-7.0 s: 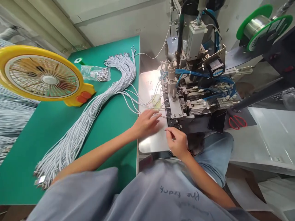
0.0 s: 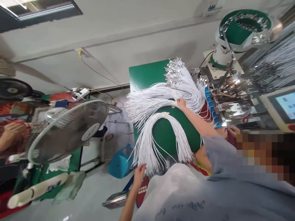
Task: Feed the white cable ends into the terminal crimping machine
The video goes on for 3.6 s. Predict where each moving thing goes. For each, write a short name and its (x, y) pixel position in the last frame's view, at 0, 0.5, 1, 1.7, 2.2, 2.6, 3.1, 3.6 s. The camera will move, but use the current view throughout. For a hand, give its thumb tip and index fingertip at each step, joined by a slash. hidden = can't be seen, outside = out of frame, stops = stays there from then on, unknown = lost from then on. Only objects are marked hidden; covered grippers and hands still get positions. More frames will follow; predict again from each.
tied bundle of white cables: (175, 95) (175, 95) (176, 94) (146, 137) outside (117, 210) (127, 188) outside
right hand: (178, 101)/(177, 101) (174, 100)/(176, 96) (173, 99)/(176, 97) (149, 144)/(151, 143) outside (180, 116)/(179, 120) (181, 103)/(178, 106) (174, 111)/(175, 115)

